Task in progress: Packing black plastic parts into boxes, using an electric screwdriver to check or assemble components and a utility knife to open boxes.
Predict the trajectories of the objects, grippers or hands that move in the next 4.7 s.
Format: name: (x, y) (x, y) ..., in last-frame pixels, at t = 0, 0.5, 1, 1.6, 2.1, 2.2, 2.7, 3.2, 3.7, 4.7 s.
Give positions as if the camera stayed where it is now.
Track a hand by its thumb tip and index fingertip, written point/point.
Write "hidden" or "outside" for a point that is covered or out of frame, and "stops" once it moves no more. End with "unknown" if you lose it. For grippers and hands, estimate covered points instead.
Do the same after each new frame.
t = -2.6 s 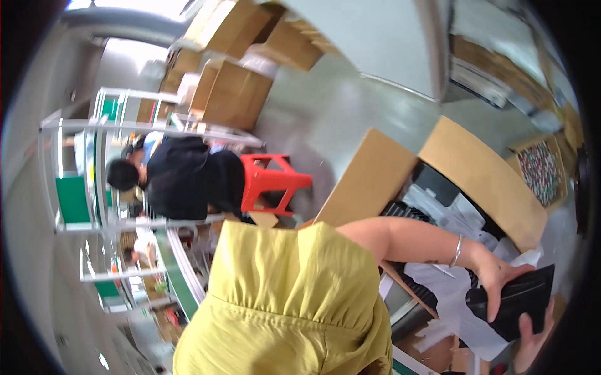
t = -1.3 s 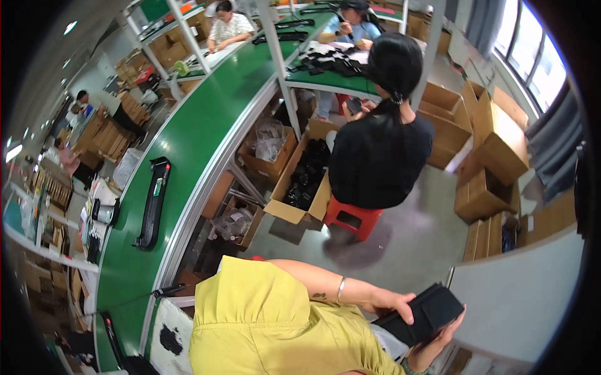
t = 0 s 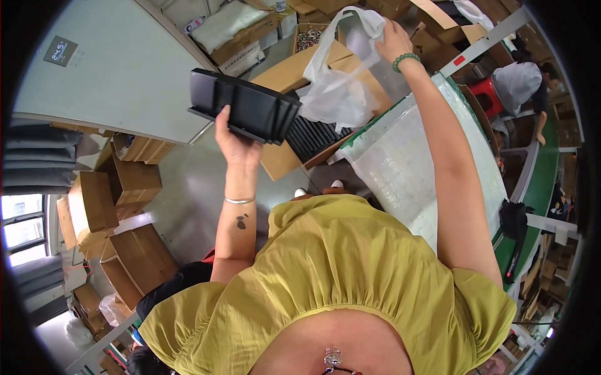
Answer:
stack of black plastic panels: (242, 106) (414, 91) (475, 211) (459, 231) (503, 234) (507, 230) (505, 223) (499, 217) (512, 200) hidden
large white wrapping sheet: (338, 82) (310, 102) (310, 102) (310, 102) (310, 102) (310, 102) (310, 102) (310, 102) (310, 102) (304, 99)
left hand: (225, 108)/(238, 96) (368, 106)/(367, 83) (417, 151)/(423, 135) (408, 212)/(408, 194) (486, 218)/(480, 216) (493, 218)/(488, 217) (495, 215)/(488, 211) (493, 206)/(485, 197) (295, 92)/(294, 92) (303, 116)/(301, 93)
right hand: (377, 29)/(383, 18) (398, 117)/(424, 101) (447, 209)/(457, 202) (429, 239)/(430, 233) (486, 244)/(487, 243) (496, 239)/(497, 237) (499, 230)/(498, 230) (500, 234)/(498, 237) (456, 170)/(454, 163) (371, 106)/(370, 104)

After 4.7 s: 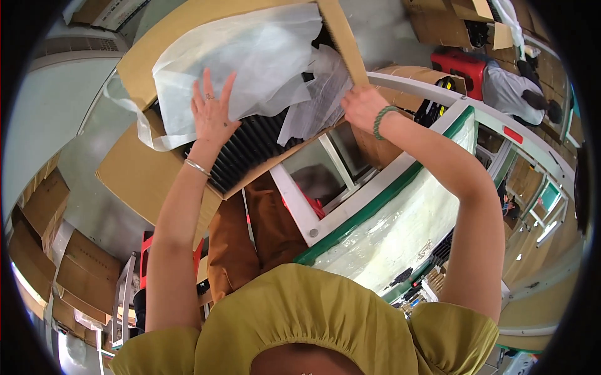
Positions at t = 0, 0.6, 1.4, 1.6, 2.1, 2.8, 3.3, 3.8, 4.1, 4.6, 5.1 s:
stack of black plastic panels: hidden (314, 93) (314, 93) (314, 93) (314, 93) (314, 93) (312, 95) (317, 82) (317, 84) (316, 87) (349, 109)
large white wrapping sheet: (235, 67) (291, 30) (230, 1) stops
crumpled white wrapping sheet: (317, 96) (307, 84) (316, 45) (331, 48) (327, 50) (314, 28) (314, 28) (314, 28) (314, 28) (314, 28) hidden
left hand: (232, 110)/(231, 71) outside (308, 1)/outside (327, 37)/(346, 28) (307, 39)/(306, 38) (259, 73)/(266, 62) (278, 96)/(277, 76) (313, 109)/(293, 87) (326, 98)/(292, 79) (325, 98)/(302, 86) (292, 180)/(276, 118)
right hand: (352, 110)/(350, 103) (352, 90)/(343, 83) (358, 9)/outside outside (343, 30)/(337, 12) (292, 90)/(285, 70) (298, 90)/(290, 76) (325, 84)/(324, 60) (329, 76)/(338, 59) (331, 93)/(335, 66) (417, 234)/(493, 211)

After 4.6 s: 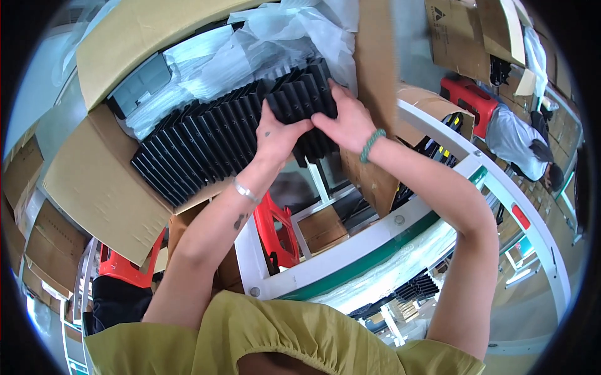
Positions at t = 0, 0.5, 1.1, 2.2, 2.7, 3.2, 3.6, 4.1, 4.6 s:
stack of black plastic panels: (302, 105) (264, 318) outside (414, 313) (415, 301) (417, 299) (415, 299) (415, 302) (412, 304)
left hand: (311, 121)/(286, 98) (204, 317)/(158, 271) outside (416, 308)/(412, 299) (419, 299)/(413, 290) (423, 295)/(414, 289) (423, 297)/(413, 291) (427, 303)/(423, 293) (429, 305)/(425, 296)
right hand: (319, 117)/(333, 81) outside outside/(365, 354) (415, 314)/(415, 307) (421, 299)/(421, 292) (424, 298)/(424, 287) (424, 294)/(423, 284) (423, 295)/(418, 291) (423, 295)/(420, 291)

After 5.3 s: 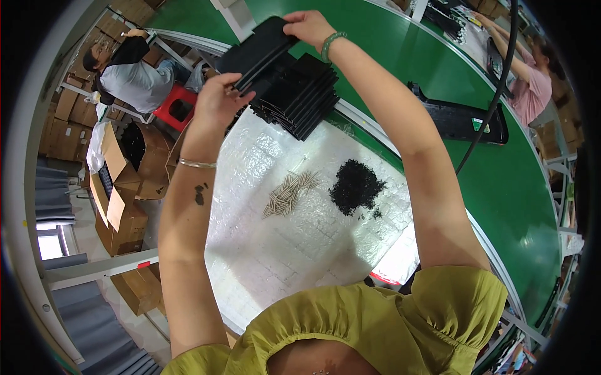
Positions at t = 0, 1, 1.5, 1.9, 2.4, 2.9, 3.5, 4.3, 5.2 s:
black plastic panel: (257, 60) (216, 113) (222, 243) (217, 323) (274, 313) (302, 300) (305, 263) (346, 248) (312, 238)
black plastic panel: (254, 50) (291, 103) (346, 298) (339, 304) (338, 296) (300, 297) (302, 257) (346, 242) (309, 234)
red stool with white cushion: (396, 262) (396, 262) (396, 262) (396, 262) (396, 262) (396, 262) (396, 262) (390, 246) (400, 248)
left hand: (232, 78)/(235, 77) (193, 143)/(196, 131) (219, 290)/(217, 276) (218, 353)/(176, 339) (262, 334)/(253, 318) (268, 313)/(241, 283) (280, 278)/(262, 254) (325, 256)/(326, 241) (289, 257)/(282, 229)
right hand: (278, 32)/(278, 24) (325, 67)/(316, 48) (420, 316)/(417, 316) (391, 297)/(399, 269) (381, 293)/(391, 268) (364, 284)/(365, 265) (341, 249)/(337, 227) (379, 285)/(377, 288) (373, 265)/(371, 259)

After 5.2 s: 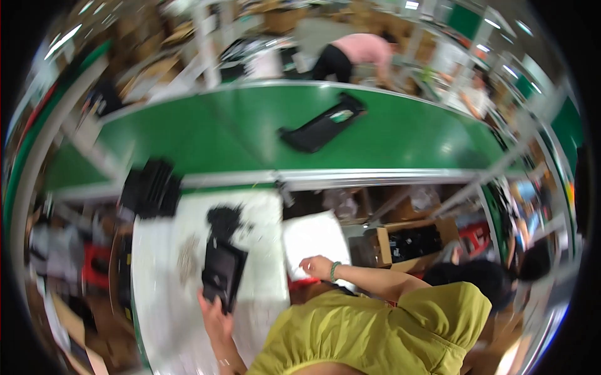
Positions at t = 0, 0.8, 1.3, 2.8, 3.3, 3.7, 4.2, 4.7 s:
black plastic panel: (225, 274) (124, 178) (125, 186) hidden hidden hidden hidden hidden
black plastic panel: (221, 272) (121, 175) (123, 183) hidden hidden hidden hidden hidden
left hand: (218, 297)/(202, 282) (118, 192)/(107, 188) (117, 201)/(108, 199) outside outside (278, 361)/(269, 353) outside outside
right hand: (305, 269)/(301, 266) (276, 271)/(273, 271) (269, 276)/(268, 274) outside outside outside outside (257, 366)/(245, 366)

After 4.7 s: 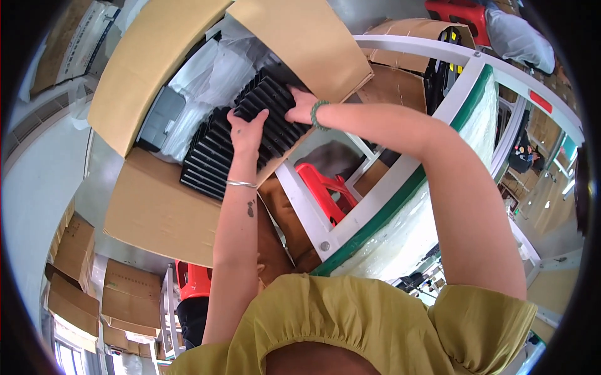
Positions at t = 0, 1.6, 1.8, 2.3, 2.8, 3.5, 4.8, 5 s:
stack of black plastic panels: (269, 112) (443, 369) (428, 325) (483, 238) (492, 192) (489, 196) (486, 200) (490, 205)
left hand: (267, 111)/(238, 110) (394, 346)/(427, 335) (407, 344)/(425, 297) (489, 227)/(482, 214) (498, 179)/(489, 177) (494, 189)/(482, 183) (484, 198)/(502, 188) (491, 213)/(509, 209)
right hand: (289, 115)/(290, 84) (454, 351)/(463, 327) (427, 316)/(432, 290) (479, 242)/(479, 221) (492, 203)/(481, 185) (490, 198)/(474, 202) (471, 210)/(472, 207) (462, 215)/(466, 211)

